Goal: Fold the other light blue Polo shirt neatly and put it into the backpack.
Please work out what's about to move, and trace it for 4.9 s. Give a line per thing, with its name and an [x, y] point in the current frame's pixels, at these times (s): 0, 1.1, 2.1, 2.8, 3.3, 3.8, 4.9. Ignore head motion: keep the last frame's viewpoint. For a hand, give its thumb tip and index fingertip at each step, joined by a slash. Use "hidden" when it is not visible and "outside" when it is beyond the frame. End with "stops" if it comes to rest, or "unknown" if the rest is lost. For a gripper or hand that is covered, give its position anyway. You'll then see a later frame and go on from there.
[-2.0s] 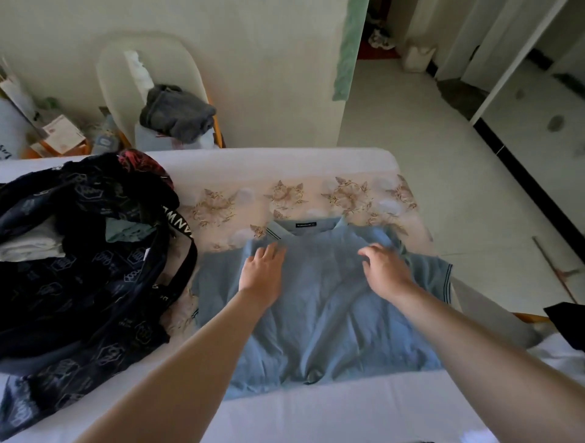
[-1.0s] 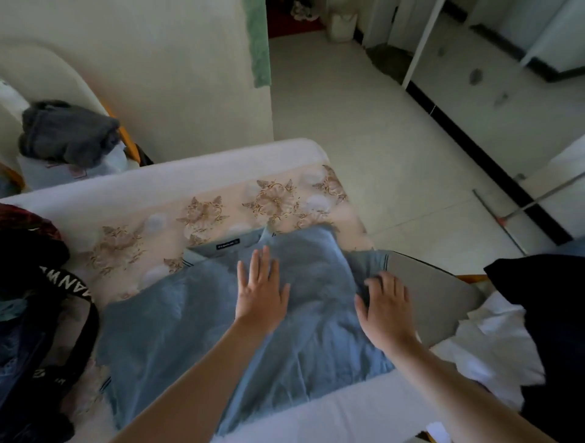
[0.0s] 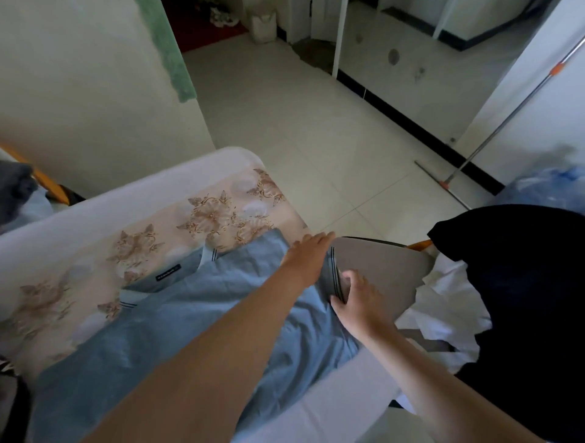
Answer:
light blue polo shirt: [201, 333] [202, 351] [166, 390] [162, 389] [158, 395] [152, 401] [146, 417]
left hand: [308, 260]/[331, 227] [274, 280]/[302, 262] [152, 366]/[169, 344] [163, 391]/[153, 355] outside outside outside
right hand: [332, 296]/[342, 277] [305, 314]/[312, 294] [208, 378]/[208, 343] [176, 375]/[185, 350] [52, 415]/[21, 435] [93, 394]/[38, 398] [36, 419]/[19, 430]

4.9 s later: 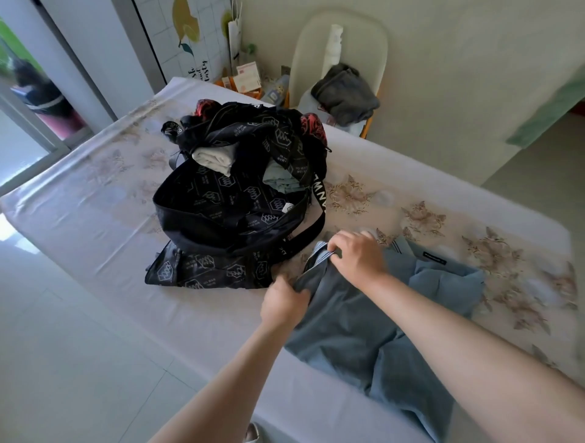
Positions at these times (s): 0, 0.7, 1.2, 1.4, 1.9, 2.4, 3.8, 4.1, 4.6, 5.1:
light blue polo shirt: [384, 329] [391, 327] [393, 328] [393, 330] [431, 340] [428, 338] [418, 344] [421, 342] [425, 343] [420, 332]
left hand: [307, 288]/[295, 278] [314, 291]/[323, 283] [313, 311]/[312, 301] [302, 321]/[304, 324] [427, 347]/[431, 346] [404, 383]/[435, 340] [378, 411]/[368, 406] [392, 422]/[410, 370] [382, 363]/[374, 368] [404, 398]/[418, 361]
right hand: [335, 256]/[332, 253] [361, 266]/[346, 263] [356, 263]/[333, 260] [349, 272]/[325, 269] [474, 303]/[457, 291] [446, 334]/[447, 317] [441, 388]/[464, 369] [389, 424]/[411, 376] [443, 401]/[449, 408] [451, 357]/[453, 359]

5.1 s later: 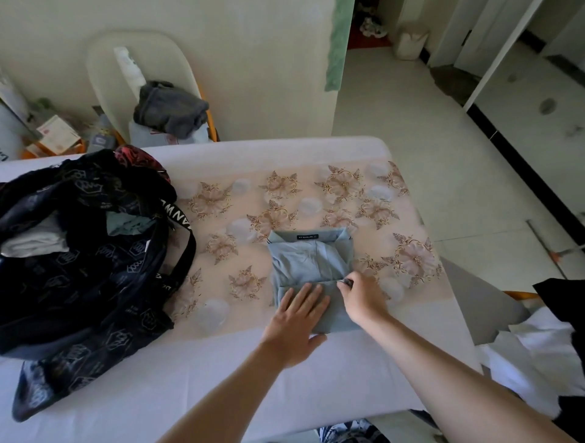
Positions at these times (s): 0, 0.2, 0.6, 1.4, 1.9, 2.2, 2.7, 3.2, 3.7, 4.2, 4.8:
light blue polo shirt: [313, 279] [312, 275] [312, 278] [315, 277] [307, 273] [304, 282] [263, 297] [246, 293] [72, 259] [58, 278] [53, 269]
left hand: [324, 338]/[323, 301] [325, 332]/[322, 285] [297, 330]/[304, 291] [315, 282]/[314, 257] [301, 256]/[277, 236] [301, 272]/[289, 267] [239, 301]/[254, 286] [232, 295]/[239, 273] [39, 258]/[41, 242] [25, 283]/[34, 261] [26, 280]/[40, 258]
right hand: [341, 281]/[345, 281] [324, 302]/[318, 282] [332, 319]/[323, 278] [337, 260]/[332, 246] [322, 263]/[317, 243] [317, 272]/[314, 246] [274, 301]/[273, 279] [251, 296]/[250, 271] [100, 243]/[81, 227] [69, 255]/[62, 248] [82, 247]/[88, 236]

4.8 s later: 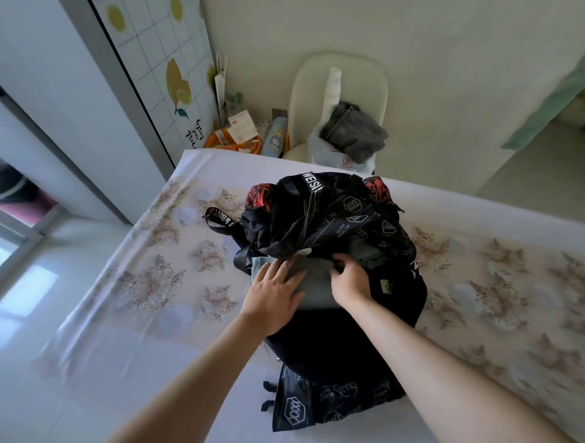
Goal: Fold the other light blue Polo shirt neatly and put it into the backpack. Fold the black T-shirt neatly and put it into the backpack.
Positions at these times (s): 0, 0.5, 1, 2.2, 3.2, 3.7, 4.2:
left hand: [301, 291]/[303, 270] [306, 286]/[296, 259] [314, 282]/[305, 256] outside outside outside outside
right hand: [332, 268]/[333, 257] [315, 287]/[321, 261] [333, 288]/[336, 264] outside unknown

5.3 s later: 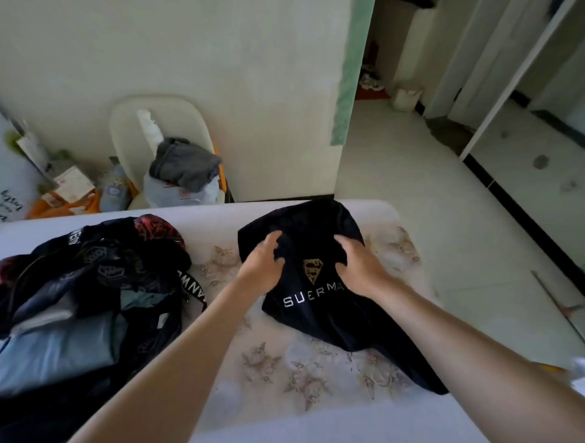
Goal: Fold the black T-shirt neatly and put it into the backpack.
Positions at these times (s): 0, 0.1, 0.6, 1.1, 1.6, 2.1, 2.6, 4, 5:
black Superman T-shirt: [315, 279] [315, 277] [316, 276] [305, 277] [311, 277] [321, 290] [283, 377] [321, 350] [318, 333]
left hand: [280, 259]/[277, 231] [289, 290]/[295, 275] [295, 306]/[300, 307] [294, 304]/[306, 304] [315, 315]/[318, 315] [317, 284]/[317, 280] outside [321, 347]/[314, 315] [258, 285]/[248, 269]
right hand: [337, 263]/[336, 235] [334, 298]/[329, 280] [348, 302]/[353, 310] [332, 324]/[328, 314] [370, 280]/[364, 282] [361, 263]/[372, 289] [332, 442]/[329, 426] [352, 331]/[348, 308] [322, 306]/[313, 283]

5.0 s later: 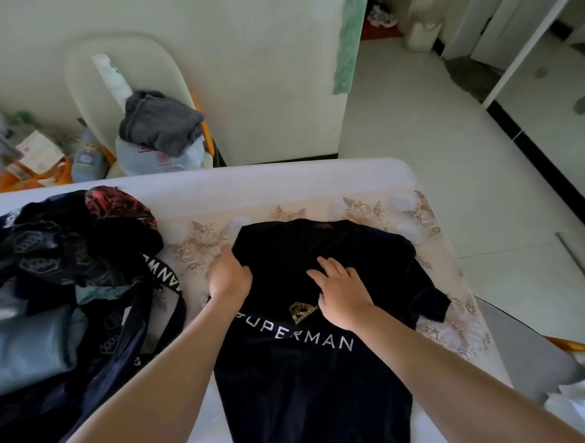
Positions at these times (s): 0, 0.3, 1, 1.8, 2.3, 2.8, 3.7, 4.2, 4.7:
black Superman T-shirt: [315, 324] [324, 331] [324, 332] [303, 306] [294, 303] [290, 323] [305, 286] [298, 302] [276, 376]
left hand: [242, 269]/[230, 250] [305, 290]/[306, 265] [276, 264]/[278, 260] [276, 280]/[249, 246] [249, 305]/[253, 292] [240, 403]/[250, 370] [278, 325]/[287, 312] [237, 315]/[250, 309] [179, 430]/[194, 407]
right hand: [320, 292]/[309, 265] [328, 279]/[317, 234] [334, 274]/[330, 261] [327, 275]/[347, 232] [284, 330]/[287, 313] [276, 399]/[275, 386] [337, 344]/[321, 324] [366, 325]/[349, 308] [308, 421]/[291, 410]

